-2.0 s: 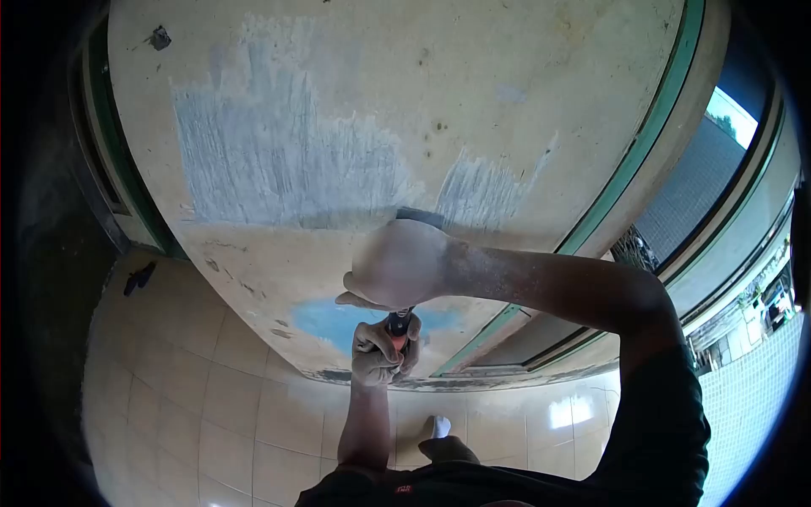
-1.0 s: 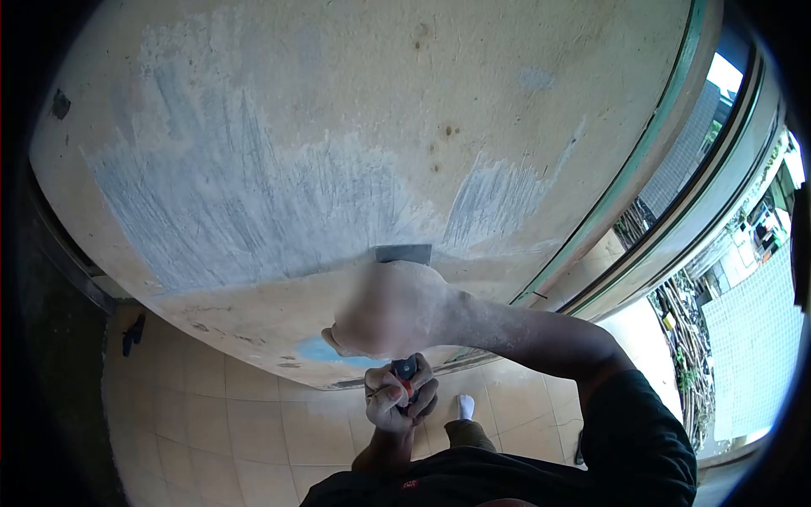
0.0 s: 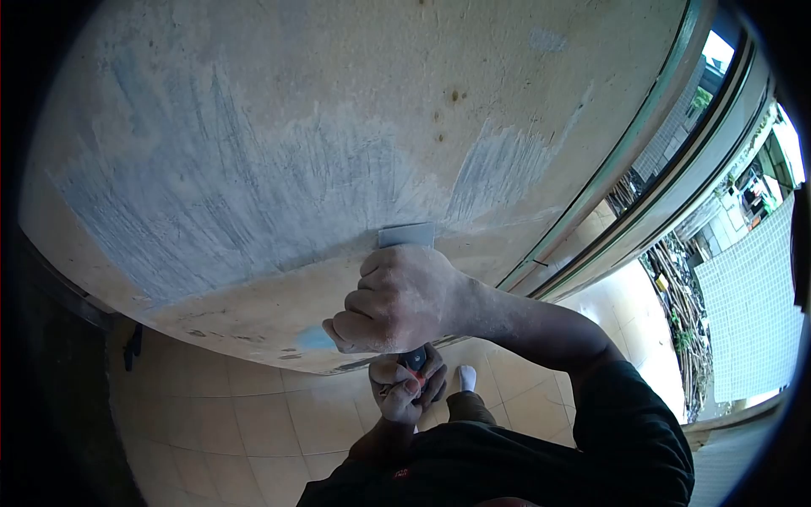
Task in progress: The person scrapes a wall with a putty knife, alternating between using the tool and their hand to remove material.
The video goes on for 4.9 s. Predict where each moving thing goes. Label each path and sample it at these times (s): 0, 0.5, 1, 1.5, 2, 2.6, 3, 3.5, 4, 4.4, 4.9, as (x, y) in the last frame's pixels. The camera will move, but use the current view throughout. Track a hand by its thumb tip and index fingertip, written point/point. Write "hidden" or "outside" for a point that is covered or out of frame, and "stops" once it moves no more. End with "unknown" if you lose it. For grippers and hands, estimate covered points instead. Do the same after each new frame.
putty knife with black and orange handle: (411, 317) (419, 293) (426, 306) (427, 299) (425, 275) (421, 272) (423, 297) (431, 305) (443, 314) (441, 410) (434, 414)
left hand: (413, 380)/(410, 390) (422, 355)/(417, 363) (432, 369)/(428, 380) (437, 364)/(429, 377) (429, 352)/(424, 365) (422, 352)/(422, 363) (424, 355)/(422, 371) (421, 370)/(422, 395) (416, 374)/(411, 386) (418, 442)/(406, 453) (414, 451)/(409, 461)
right hand: (340, 324)/(379, 320) (362, 297)/(380, 291) (370, 306)/(396, 299) (367, 298)/(394, 293) (340, 261)/(382, 263) (321, 269)/(373, 265) (319, 277)/(379, 276) (324, 270)/(379, 266) (337, 242)/(398, 249) (452, 362)/(458, 355) (460, 384)/(476, 356)

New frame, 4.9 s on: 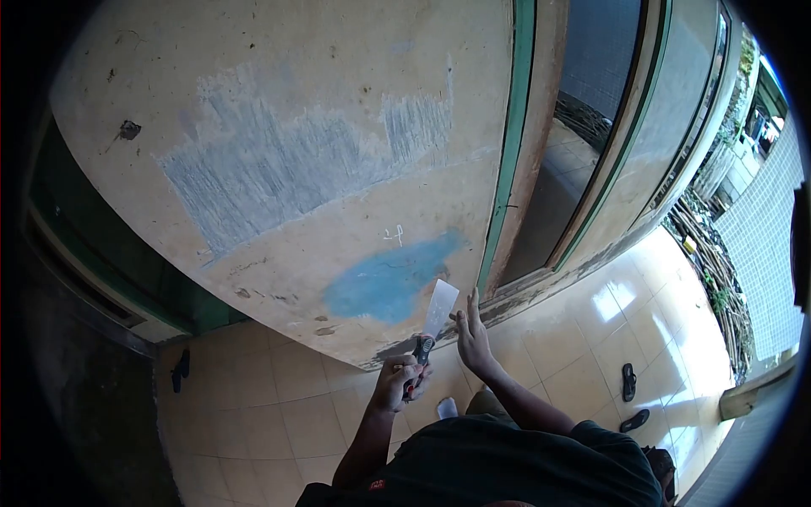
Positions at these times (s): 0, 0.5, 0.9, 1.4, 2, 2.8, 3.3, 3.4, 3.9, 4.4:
putty knife with black and orange handle: (431, 330) (470, 320) (494, 298) (489, 283) (456, 207) (435, 208) (430, 199) (432, 208) (428, 202) (429, 190)
small folded piece of sandpaper: hidden (460, 366) (424, 337) (517, 296) (475, 216) (467, 207) (467, 199) (465, 208) (464, 204) (471, 188)
left hand: (416, 366)/(413, 379) (478, 359)/(475, 370) (448, 330)/(443, 330) (514, 282)/(521, 265) (464, 205)/(468, 194) (468, 201)/(456, 193) (462, 189)/(453, 185) (459, 198)/(452, 193) (463, 192)/(447, 187) (464, 186)/(449, 178)
right hand: (459, 313)/(473, 290) (473, 338)/(458, 333) (501, 317)/(492, 312) (497, 311)/(490, 319) (465, 238)/(451, 224) (438, 240)/(436, 245) (435, 229)/(428, 215) (436, 241)/(429, 222) (433, 233)/(429, 216) (434, 221)/(429, 202)

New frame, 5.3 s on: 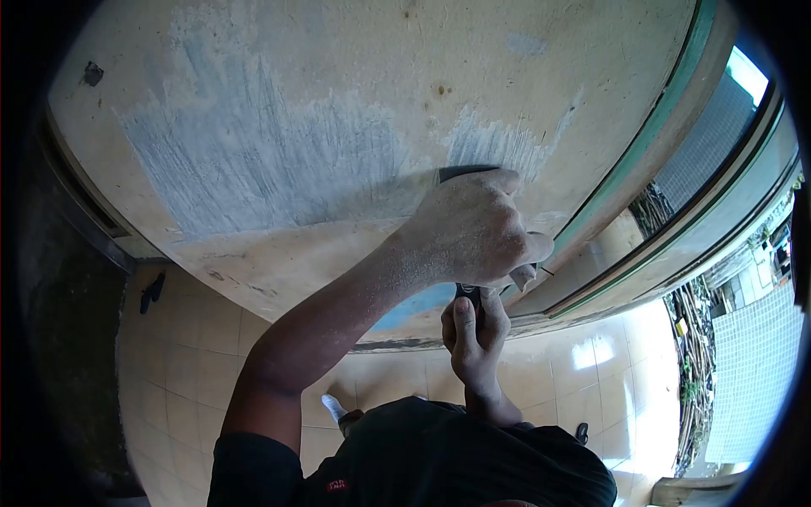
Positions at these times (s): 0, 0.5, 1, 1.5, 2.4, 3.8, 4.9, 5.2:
putty knife with black and orange handle: (470, 256) (471, 274) (468, 269) (466, 277) (418, 283) (394, 262) (393, 252) (396, 243)
small folded piece of sandpaper: (522, 276) (522, 284) (522, 280) (506, 290) (389, 307) hidden hidden hidden
left hand: (515, 264)/(502, 253) (523, 269)/(512, 260) (511, 268)/(504, 261) (514, 278)/(507, 269) (424, 299)/(427, 292) (377, 299)/(397, 284) (383, 296)/(401, 304) (389, 290)/(408, 300)
right hand: (461, 299)/(464, 265) (470, 314)/(471, 281) (466, 309)/(459, 294) (463, 310)/(456, 299) (425, 322)/(445, 279) (405, 242)/(385, 241) (398, 235)/(387, 252) (401, 222)/(389, 242)

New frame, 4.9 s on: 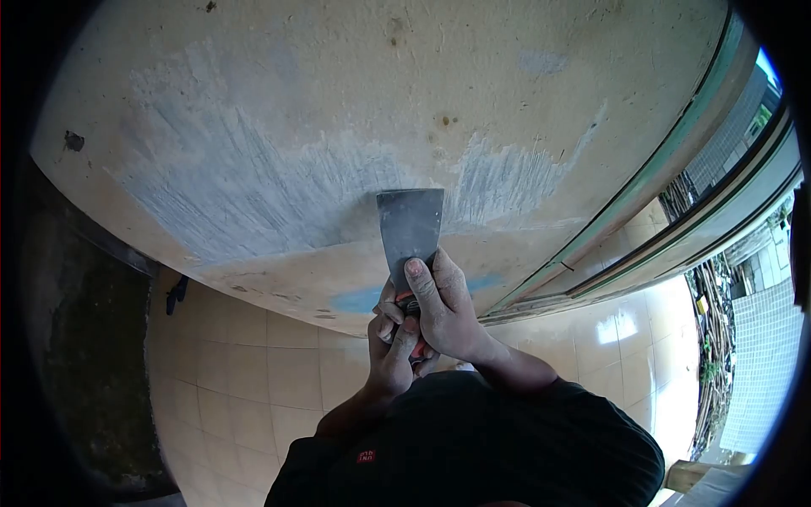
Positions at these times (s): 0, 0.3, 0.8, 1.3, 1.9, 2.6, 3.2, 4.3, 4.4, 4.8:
putty knife with black and orange handle: (409, 274) (412, 265) (415, 275) (413, 259) (412, 265) (414, 256) (418, 276) (404, 281) (404, 281) (387, 304)
left hand: (402, 317)/(420, 321) (407, 310)/(426, 316) (410, 312)/(424, 318) (415, 305)/(419, 309) (411, 307)/(416, 315) (415, 294)/(426, 307) (415, 310)/(434, 322) (402, 334)/(426, 322) (402, 337)/(430, 325) (366, 367)/(403, 341)
right hand: (412, 262)/(403, 276) (414, 250)/(404, 268) (415, 262)/(403, 276) (416, 246)/(400, 264) (415, 249)/(402, 265) (419, 244)/(408, 255) (423, 259)/(413, 274) (408, 260)/(395, 280) (409, 262)/(394, 287) (392, 277)/(374, 299)

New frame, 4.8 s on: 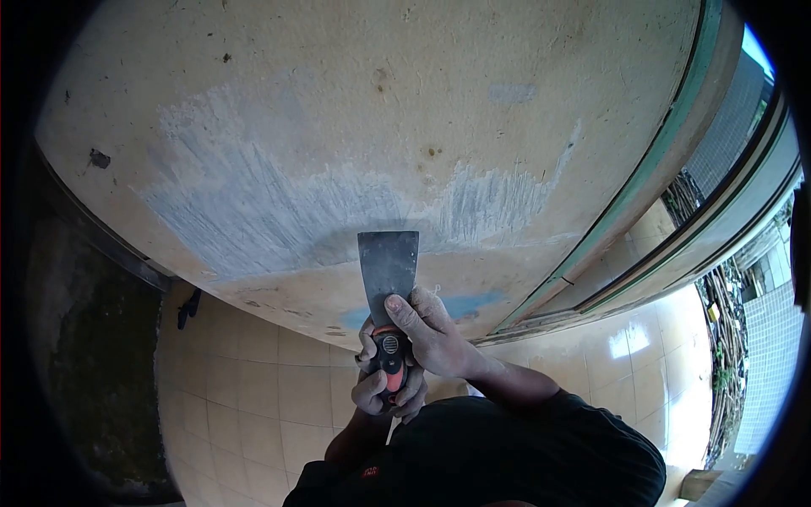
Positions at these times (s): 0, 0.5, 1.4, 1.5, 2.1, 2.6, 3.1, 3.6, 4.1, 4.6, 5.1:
putty knife with black and orange handle: (389, 317) (409, 294) (411, 291) (413, 295) (417, 287) (420, 300) (420, 290) (421, 306) (440, 280) (429, 303) (427, 270)
small folded piece of sandpaper: hidden hidden hidden hidden (382, 332) (383, 341) (382, 333) (377, 343) (393, 324) (386, 343) (379, 313)
left hand: (369, 374)/(405, 352) (385, 346)/(420, 345) (395, 335)/(423, 336) (399, 342)/(423, 343) (394, 329)/(432, 335) (405, 338)/(414, 340) (403, 329)/(425, 338) (400, 334)/(413, 342) (423, 324)/(433, 327) (410, 335)/(416, 341) (404, 313)/(420, 320)
right hand: (393, 291)/(377, 312) (436, 256)/(377, 269) (415, 258)/(400, 275) (418, 270)/(402, 285) (424, 251)/(410, 275) (431, 260)/(413, 282) (427, 247)/(411, 272) (436, 264)/(414, 288) (456, 238)/(436, 264) (440, 256)/(424, 287) (438, 227)/(424, 257)

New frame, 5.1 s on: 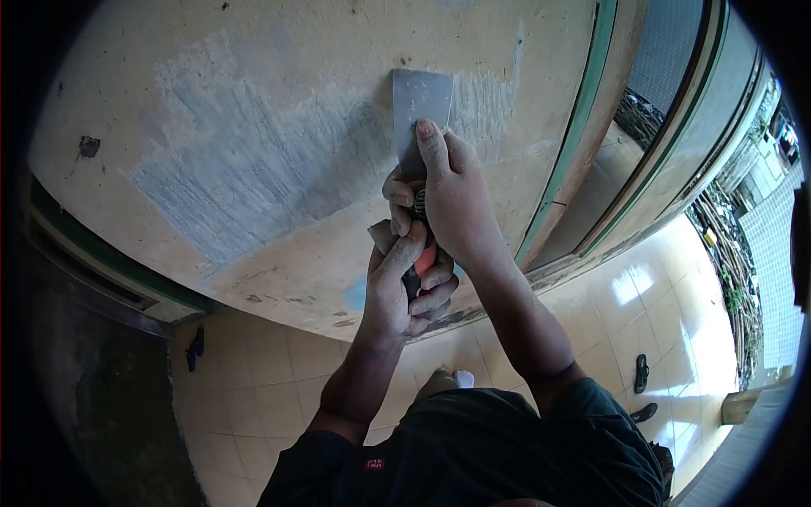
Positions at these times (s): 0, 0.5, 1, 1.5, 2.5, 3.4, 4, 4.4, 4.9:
putty knife with black and orange handle: (419, 176) (359, 216) (362, 241) (352, 215) (363, 222) (359, 230) (361, 218) (369, 222) (364, 210)
small folded piece of sandpaper: (381, 236) (335, 272) (339, 281) (319, 263) (333, 277) (332, 280) (331, 270) (341, 273) (330, 257)
left hand: (407, 228)/(424, 234) (351, 262)/(386, 268) (354, 281)/(383, 277) (331, 252)/(372, 250) (346, 264)/(386, 257) (347, 263)/(384, 258) (349, 255)/(386, 252) (358, 249)/(394, 249) (346, 243)/(384, 244)
right hand: (421, 129)/(414, 166) (357, 166)/(355, 201) (288, 247)/(316, 221) (268, 218)/(317, 200) (281, 221)/(327, 209) (271, 227)/(318, 216) (275, 214)/(321, 206) (278, 216)/(327, 207) (273, 201)/(319, 197)

